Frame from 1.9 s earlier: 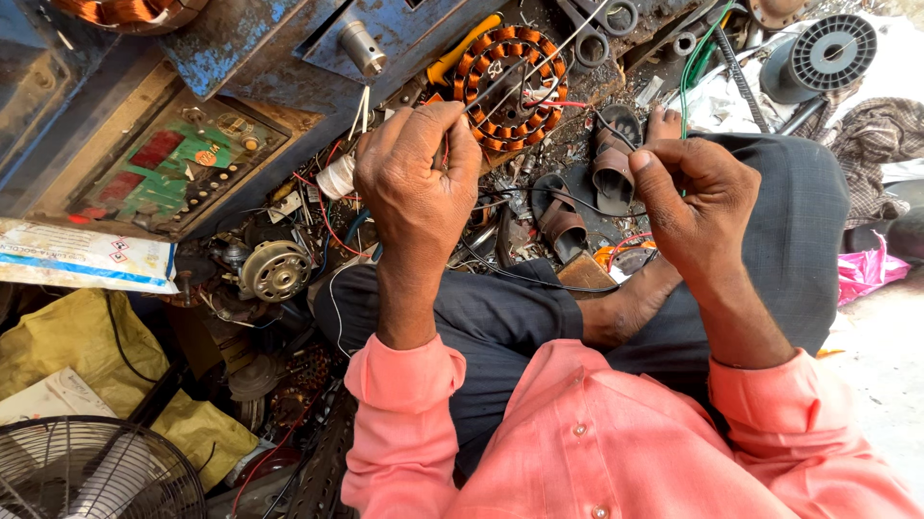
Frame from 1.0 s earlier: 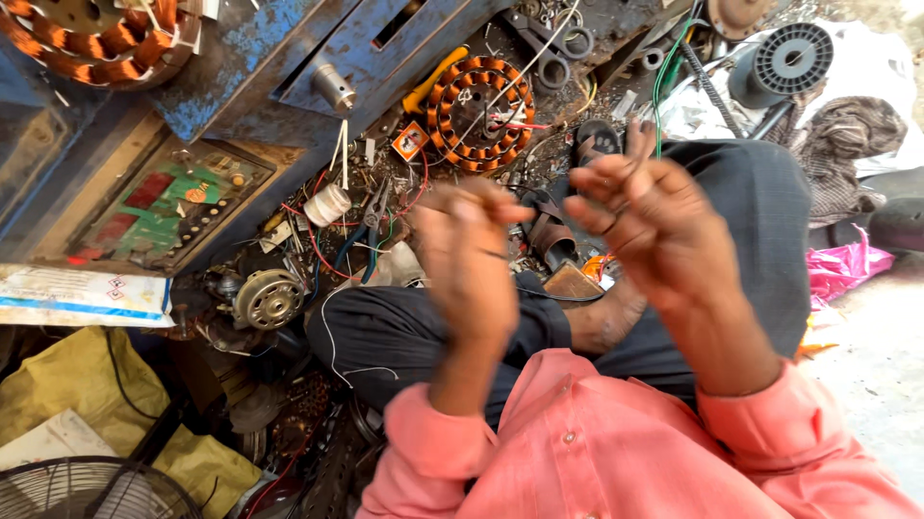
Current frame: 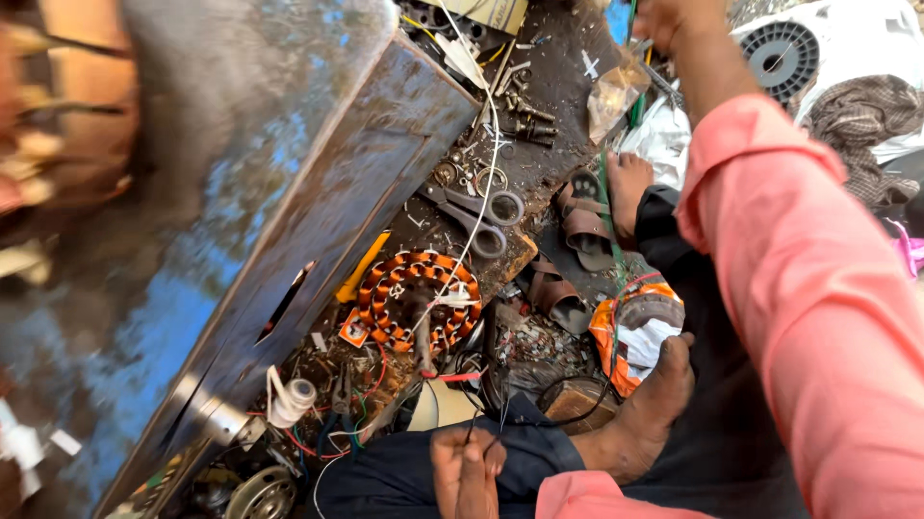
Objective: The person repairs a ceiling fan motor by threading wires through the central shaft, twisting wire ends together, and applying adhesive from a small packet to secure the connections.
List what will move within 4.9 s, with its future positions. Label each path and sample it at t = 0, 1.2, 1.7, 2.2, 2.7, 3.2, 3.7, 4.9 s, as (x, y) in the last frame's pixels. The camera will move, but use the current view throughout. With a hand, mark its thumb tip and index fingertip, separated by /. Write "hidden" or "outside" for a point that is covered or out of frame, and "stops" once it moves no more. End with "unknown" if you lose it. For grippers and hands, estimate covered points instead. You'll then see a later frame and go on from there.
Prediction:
thin black wire: (471, 425) (498, 377) (502, 364) (474, 355) hidden hidden hidden hidden
long green wire: (614, 187) hidden hidden (579, 263) (579, 263) (590, 262) (800, 55) outside
left hand: (469, 446)/(473, 438) (496, 387)/(499, 392) (497, 369)/(499, 373) (504, 363)/(508, 351) (533, 368)/(526, 355) (455, 428)/(450, 407) (476, 380)/(465, 359) (478, 369)/(463, 360)

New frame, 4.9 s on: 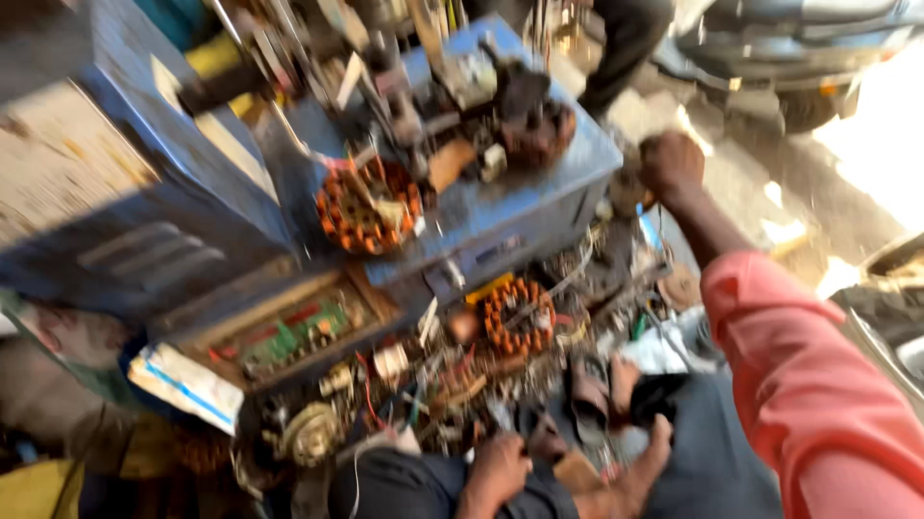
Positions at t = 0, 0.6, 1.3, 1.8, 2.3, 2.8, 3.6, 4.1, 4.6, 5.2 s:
white and blue adhesive packet: (186, 388) (186, 388) (186, 388) (186, 388) (186, 388) (186, 388) (186, 388) (186, 388) (186, 388) outside
left hand: (532, 473)/(517, 466) (540, 449)/(535, 439) outside (479, 482)/(487, 470) (618, 469)/(627, 452) (423, 437)/(460, 418) (415, 491)/(435, 479) (492, 514)/(499, 498) outside outside
right hand: (646, 161)/(640, 160) (682, 451)/(683, 433) (654, 431)/(655, 416) (649, 428)/(644, 413) (609, 513)/(611, 460) (735, 508)/(749, 490) outside (612, 490)/(619, 485) (618, 455)/(618, 445) outside

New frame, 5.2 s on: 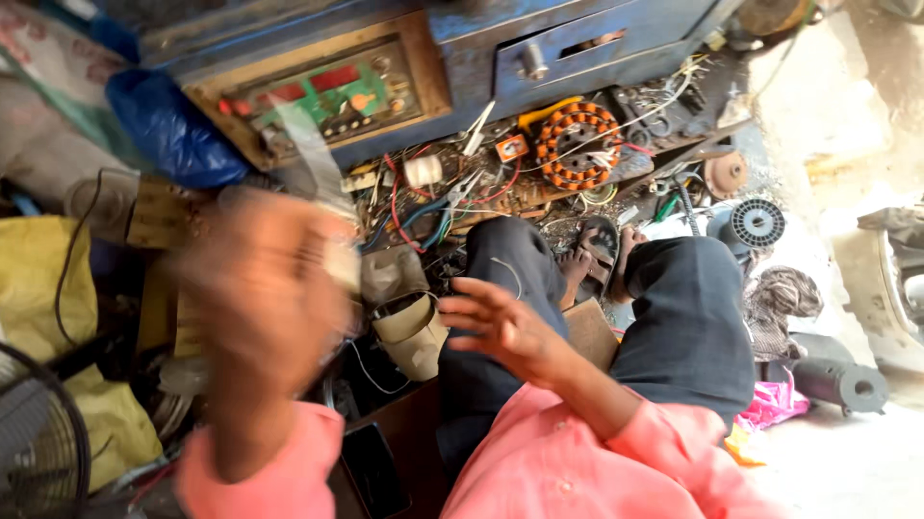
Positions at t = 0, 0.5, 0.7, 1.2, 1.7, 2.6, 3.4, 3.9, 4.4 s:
white and blue adhesive packet: (321, 187) (674, 237) (708, 221) (707, 204) (680, 162) (660, 147) (664, 138) (657, 135) (653, 134)
left hand: (320, 231)/(321, 237) (607, 202)/(608, 205) (577, 143)/(571, 128) (473, 130)/(470, 134) (604, 142)/(599, 128) (596, 141)/(588, 122) stops
right hand: (505, 326)/(460, 286) (719, 252)/(685, 213) (752, 244)/(727, 211) (736, 225)/(721, 201) (696, 174)/(712, 152) (691, 154)/(688, 142) (660, 145)/(673, 141) stops

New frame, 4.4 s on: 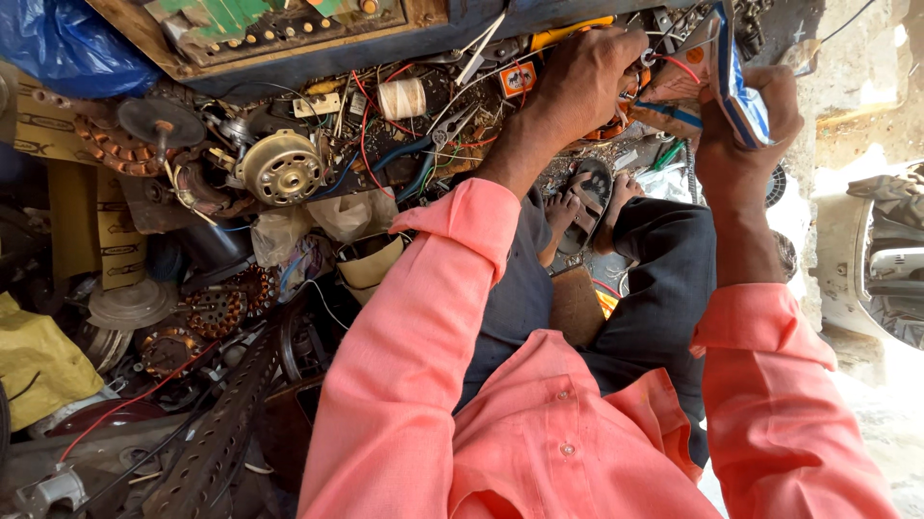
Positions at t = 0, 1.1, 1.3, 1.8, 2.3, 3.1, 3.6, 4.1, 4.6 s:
copper-wound fan stator with shaft: (601, 89) (608, 94) (608, 95) (615, 94) (616, 85) (618, 88) (619, 86) (619, 86) (609, 86)
white and blue adhesive packet: (707, 82) (714, 83) (720, 82) (729, 79) (734, 67) (736, 69) (739, 59) (747, 62) (736, 73)
left hand: (633, 78)/(633, 58) (635, 78)/(637, 51) (630, 78)/(637, 50) (630, 78)/(642, 48) (640, 80)/(644, 45) (645, 76)/(651, 50) (642, 69)/(644, 41) stops
right hand: (711, 92)/(728, 100) (716, 90)/(740, 94) (721, 91)/(738, 98) (724, 88)/(738, 82) (728, 81)/(745, 86) (734, 80)/(755, 82) (740, 74)/(758, 81) (744, 75)/(769, 77) (731, 85)/(758, 87)

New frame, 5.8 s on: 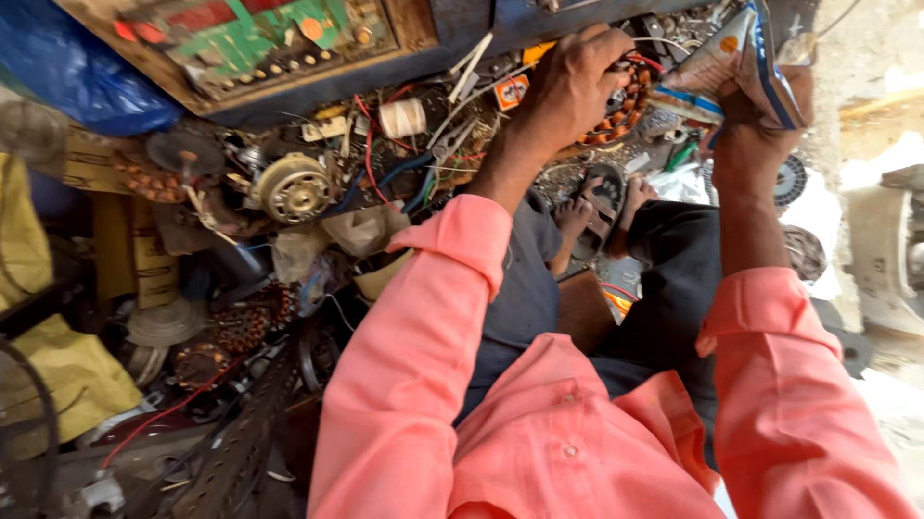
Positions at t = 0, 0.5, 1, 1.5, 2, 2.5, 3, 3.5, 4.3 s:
copper-wound fan stator with shaft: (603, 98) (605, 97) (606, 98) (608, 93) (605, 97) (610, 96) (644, 113) (645, 123) (642, 121)
white and blue adhesive packet: (729, 69) (731, 71) (737, 70) (737, 61) (734, 59) (742, 58) (798, 31) (755, 34) (792, 66)
left hand: (627, 73)/(628, 45) (627, 70)/(620, 48) (623, 74)/(628, 52) (624, 70)/(625, 38) (631, 77)/(626, 58) (638, 63)/(631, 47) (553, 103)/(587, 118) (571, 136)/(594, 133) (568, 137)/(589, 134)
right hand: (728, 79)/(749, 82) (733, 84)/(755, 85) (739, 77)/(762, 82) (739, 75)/(761, 76) (735, 73)/(760, 75) (739, 75)/(756, 52) (781, 46)/(780, 29) (741, 57)/(774, 36) (780, 83)/(813, 66)

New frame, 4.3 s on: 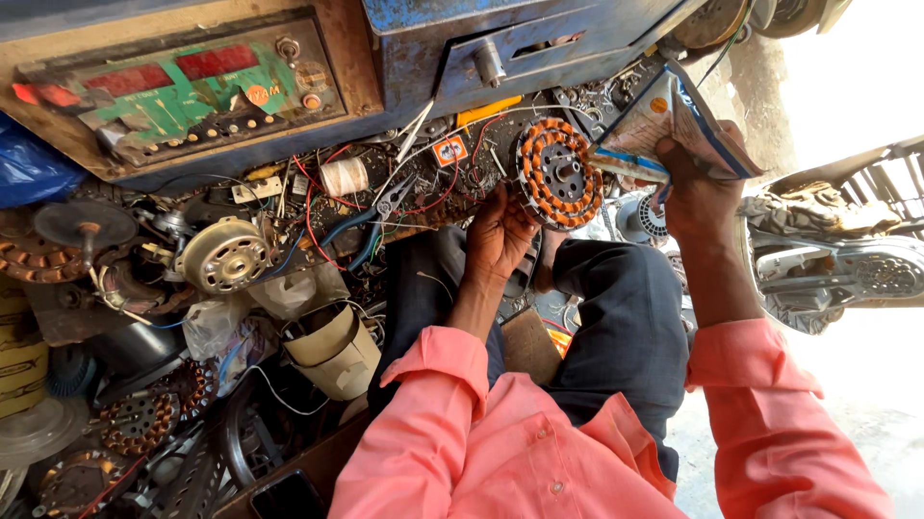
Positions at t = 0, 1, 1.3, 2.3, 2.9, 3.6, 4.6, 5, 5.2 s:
copper-wound fan stator with shaft: (559, 173) (561, 173) (571, 178) (575, 179) (567, 170) (562, 168) (577, 178) stops
white and blue adhesive packet: (671, 130) (650, 166) (646, 138) (667, 90) (683, 123) (680, 176) (648, 145) (651, 112) (656, 97)
left hand: (495, 188)/(514, 186) (496, 188)/(517, 188) (501, 191)/(525, 192) (507, 190)/(530, 190) (501, 186)/(520, 184) (497, 186)/(518, 182) (504, 189)/(529, 190) stops
right hand: (664, 143)/(686, 130) (641, 182)/(663, 163) (639, 161)/(661, 143) (661, 115)/(686, 100) (679, 140)/(704, 136) (674, 188)/(699, 186) (644, 163)/(666, 157) (646, 129)/(668, 131) (656, 120)/(676, 113)

